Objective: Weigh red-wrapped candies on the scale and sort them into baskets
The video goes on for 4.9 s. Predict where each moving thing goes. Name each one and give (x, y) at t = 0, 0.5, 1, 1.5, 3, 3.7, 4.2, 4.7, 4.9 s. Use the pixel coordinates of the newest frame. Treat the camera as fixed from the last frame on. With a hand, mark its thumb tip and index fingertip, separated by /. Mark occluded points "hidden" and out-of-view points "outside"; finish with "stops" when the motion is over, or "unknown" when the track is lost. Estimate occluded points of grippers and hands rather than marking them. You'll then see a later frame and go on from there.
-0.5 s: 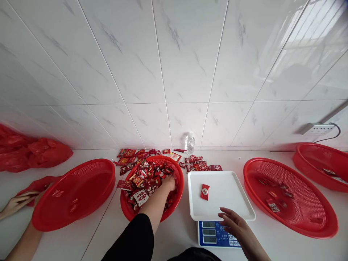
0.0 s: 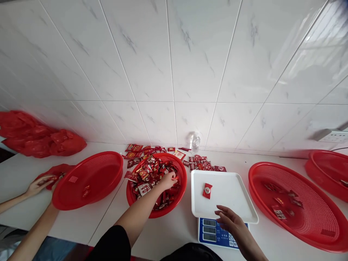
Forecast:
handful of red-wrapped candies: (174, 178) (186, 187) (205, 197) (203, 197) (213, 194) stops
left hand: (177, 181)/(174, 180) (190, 182)/(188, 181) (203, 194)/(202, 189) (200, 190)/(197, 187) (176, 174)/(175, 175) (213, 197)/(212, 197) (212, 208)/(210, 197) (207, 209)/(209, 198) (205, 207)/(211, 197)
right hand: (221, 211)/(217, 207) (217, 211)/(213, 206) (215, 208)/(216, 199) (213, 210)/(208, 203) (218, 213)/(215, 208) (218, 221)/(213, 211) (213, 215)/(210, 205) (223, 205)/(220, 194) (218, 205)/(214, 195)

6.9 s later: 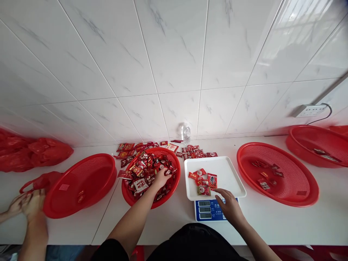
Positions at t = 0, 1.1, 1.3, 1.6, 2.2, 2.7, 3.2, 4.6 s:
handful of red-wrapped candies: (203, 181) (203, 181) (203, 181) (203, 181) (201, 178) (197, 177) stops
left hand: (170, 175)/(169, 170) (195, 187)/(196, 181) (197, 189)/(199, 182) (191, 188)/(193, 183) (177, 192)/(175, 181) stops
right hand: (217, 195)/(214, 190) (219, 197)/(214, 192) (218, 197)/(213, 191) (211, 191)/(209, 180) (191, 192)/(191, 176) (197, 182)/(196, 175) (196, 176)/(196, 170) (197, 180)/(197, 166)

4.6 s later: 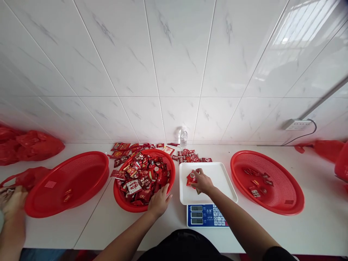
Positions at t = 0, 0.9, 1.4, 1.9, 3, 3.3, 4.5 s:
handful of red-wrapped candies: (192, 179) (198, 178) (197, 194) (195, 197) (202, 185) (203, 182) (199, 185)
left hand: (170, 195)/(168, 184) (170, 195)/(169, 184) (170, 194)/(169, 184) (169, 195)/(168, 185) (202, 197)/(202, 191) (198, 193)/(199, 192) (203, 183)/(199, 180)
right hand: (192, 184)/(192, 170) (196, 175)/(198, 177) (195, 196)/(199, 195) (193, 202)/(194, 197) (205, 172)/(204, 177) (208, 169)/(206, 173) (202, 173)/(201, 175)

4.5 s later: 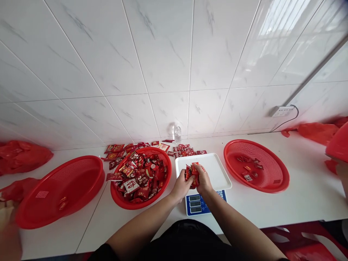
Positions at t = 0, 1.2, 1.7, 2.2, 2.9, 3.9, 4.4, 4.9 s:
handful of red-wrapped candies: (192, 175) (193, 175) (205, 178) (251, 176) (274, 168) (262, 171) stops
left hand: (196, 174)/(193, 172) (191, 178)/(190, 168) (192, 183)/(190, 168) (167, 180)/(166, 182) (169, 180)/(167, 183) unknown
right hand: (195, 165)/(195, 167) (196, 170)/(192, 169) (209, 171)/(205, 171) (259, 170)/(252, 167) (286, 162)/(280, 163) (190, 197)/(188, 192) (187, 198)/(186, 193) (193, 196)/(191, 191)

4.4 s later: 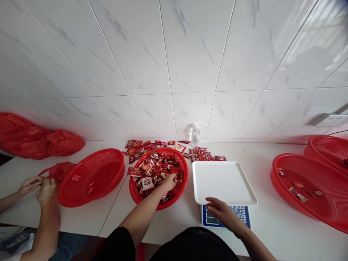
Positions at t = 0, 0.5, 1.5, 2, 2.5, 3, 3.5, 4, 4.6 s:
long red-orange candy bar: hidden (194, 189) (220, 184) stops
small white and red candy: hidden (195, 172) (217, 172) stops
red candy pouch: hidden hidden hidden (195, 177) (211, 183) (208, 185) stops
right hand: (208, 207)/(205, 200) (215, 206)/(211, 198) (213, 205)/(210, 198) (215, 206)/(211, 196) (222, 200)/(217, 194) (221, 201)/(217, 194) stops

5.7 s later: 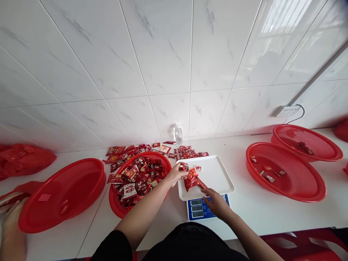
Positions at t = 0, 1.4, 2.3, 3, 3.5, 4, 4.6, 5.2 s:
small white and red candy: (198, 168) hidden (209, 169) (209, 179) (206, 175) (206, 173) (205, 191) (171, 188)
small red-wrapped candies: (183, 167) (186, 173) stops
left hand: (189, 173)/(187, 166) (189, 173)/(190, 172) (163, 186)/(165, 188) (166, 188)/(168, 190) (157, 188)/(158, 185) (159, 192)/(160, 184) (158, 191)/(159, 181) (150, 202)/(154, 198)
right hand: (204, 198)/(201, 191) (200, 180)/(196, 174) (210, 174)/(205, 170) (205, 180)/(205, 178) (205, 176)/(205, 172) (205, 175)/(206, 172) (204, 194)/(205, 195) (183, 183)/(176, 181)

